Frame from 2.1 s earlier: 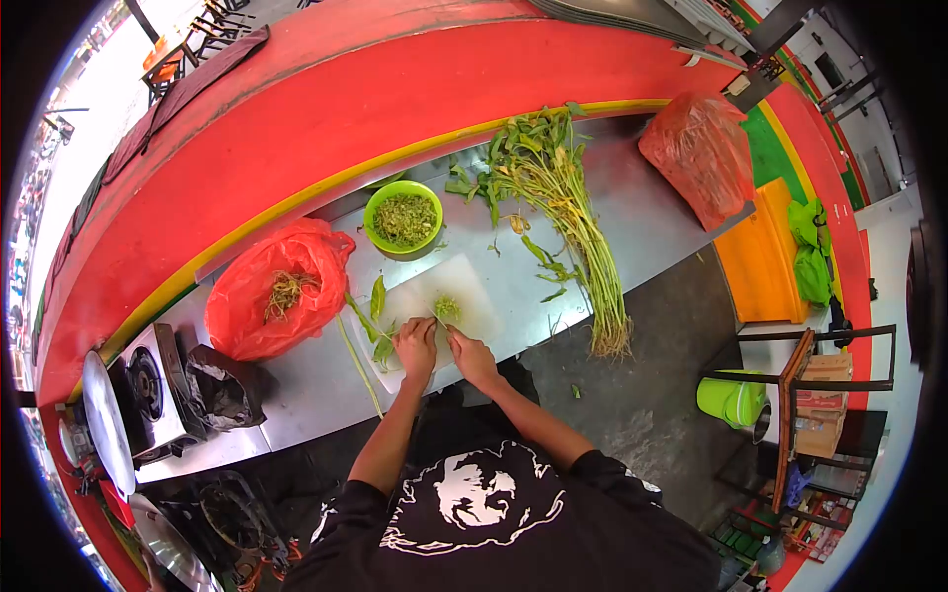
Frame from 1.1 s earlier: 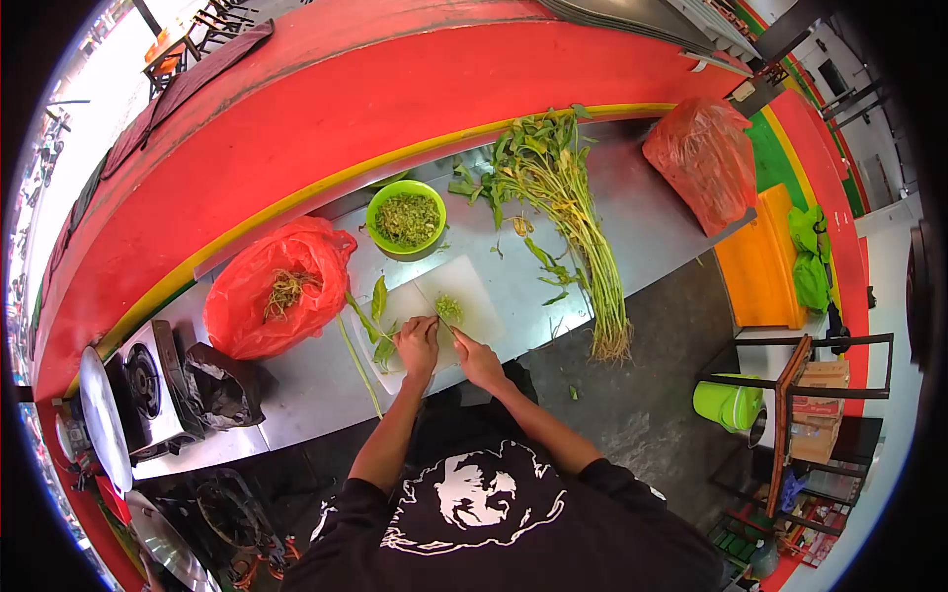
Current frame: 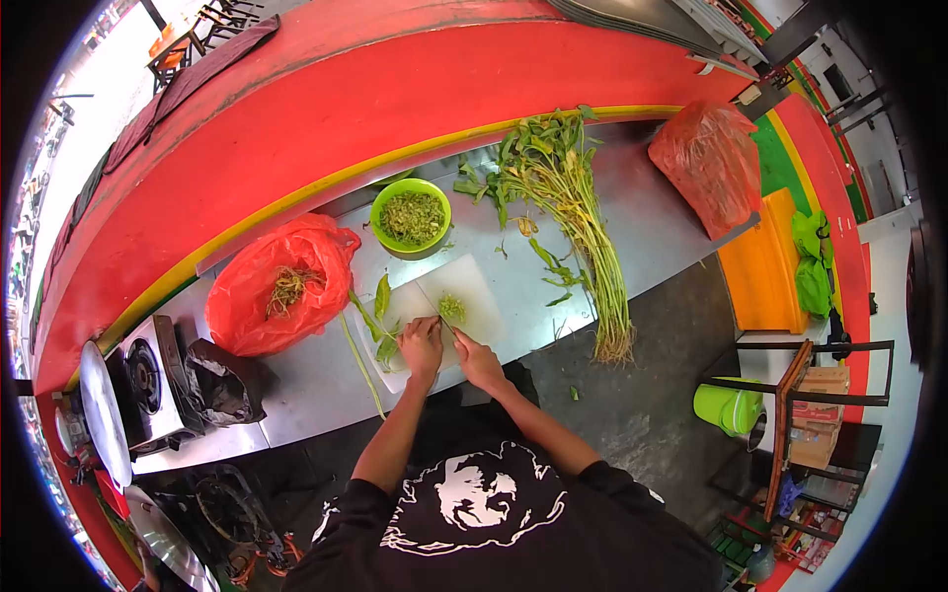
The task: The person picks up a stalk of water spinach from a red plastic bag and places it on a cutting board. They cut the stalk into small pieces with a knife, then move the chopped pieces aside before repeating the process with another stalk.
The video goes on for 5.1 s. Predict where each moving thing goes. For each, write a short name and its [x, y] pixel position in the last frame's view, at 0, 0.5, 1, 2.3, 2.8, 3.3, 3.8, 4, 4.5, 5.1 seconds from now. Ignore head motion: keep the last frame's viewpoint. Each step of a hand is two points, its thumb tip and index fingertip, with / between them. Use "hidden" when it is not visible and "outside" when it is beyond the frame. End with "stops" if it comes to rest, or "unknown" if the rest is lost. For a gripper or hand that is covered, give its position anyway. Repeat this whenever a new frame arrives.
right hand: [454, 339]/[452, 323] [455, 340]/[453, 323] [452, 337]/[451, 320] [453, 340]/[451, 326] [451, 344]/[451, 328] [451, 339]/[452, 327] [465, 351]/[462, 336] [464, 353]/[462, 341] [460, 349]/[459, 334] [455, 345]/[454, 331]

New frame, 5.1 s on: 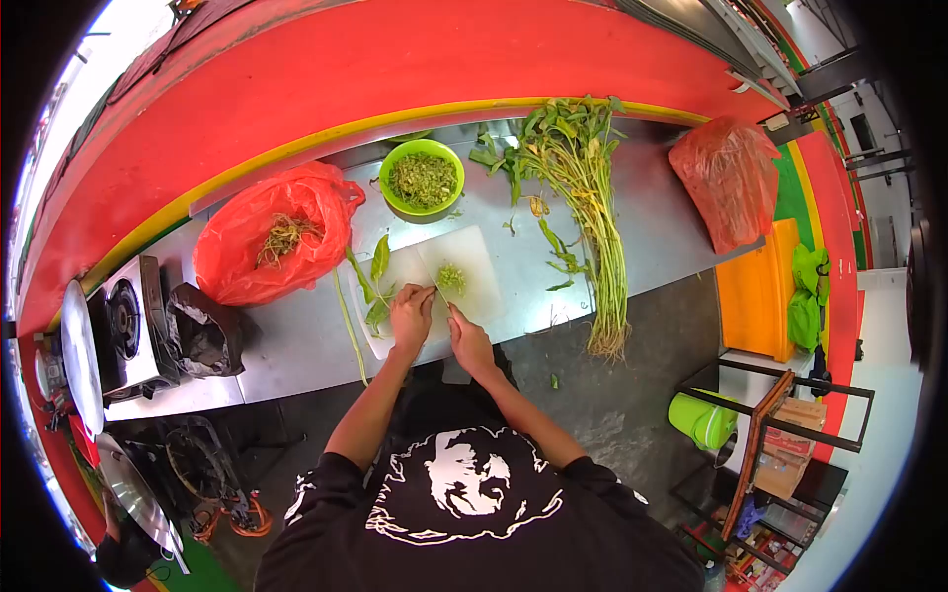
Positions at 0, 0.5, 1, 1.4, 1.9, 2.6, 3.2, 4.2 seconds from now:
kitchen knife: [444, 299] [446, 301] [443, 297] [442, 296] [442, 299] [437, 291] [439, 299] [471, 309]
left hand: [430, 294]/[432, 287] [429, 294]/[431, 286] [431, 293]/[433, 285] [431, 292]/[433, 285] [431, 296]/[431, 289] [428, 295]/[430, 289] [428, 296]/[428, 291] [391, 297]/[389, 282]
right hand: [450, 317]/[450, 303] [452, 321]/[454, 305] [451, 315]/[452, 301] [449, 315]/[449, 299] [449, 316]/[448, 302] [446, 310]/[446, 296] [448, 321]/[449, 308] [479, 346]/[480, 329]

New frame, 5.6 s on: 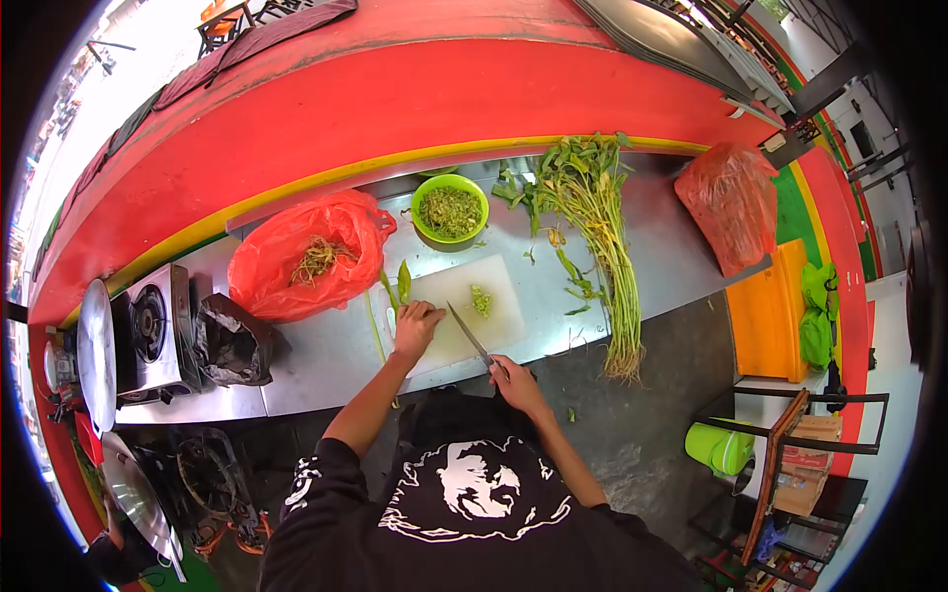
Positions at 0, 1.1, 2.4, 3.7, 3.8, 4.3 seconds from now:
kitchen knife: [476, 342] [484, 342] [482, 342] [497, 306] [500, 308] [480, 342]
long water spinach stalk: [376, 332] [376, 332] [379, 351] [413, 325] [390, 334] [389, 353]
leafy water spinach sprig: [400, 295] [396, 314] stops
left hand: [441, 315]/[444, 311] [417, 354]/[419, 351] [389, 359]/[374, 358] [418, 332]/[421, 325] [396, 340]/[400, 337] [390, 354]/[393, 354]
right hand: [491, 364]/[491, 354] [499, 367]/[500, 356] [497, 370]/[498, 358] [495, 335]/[489, 335] [500, 339]/[496, 339] [493, 370]/[494, 361]

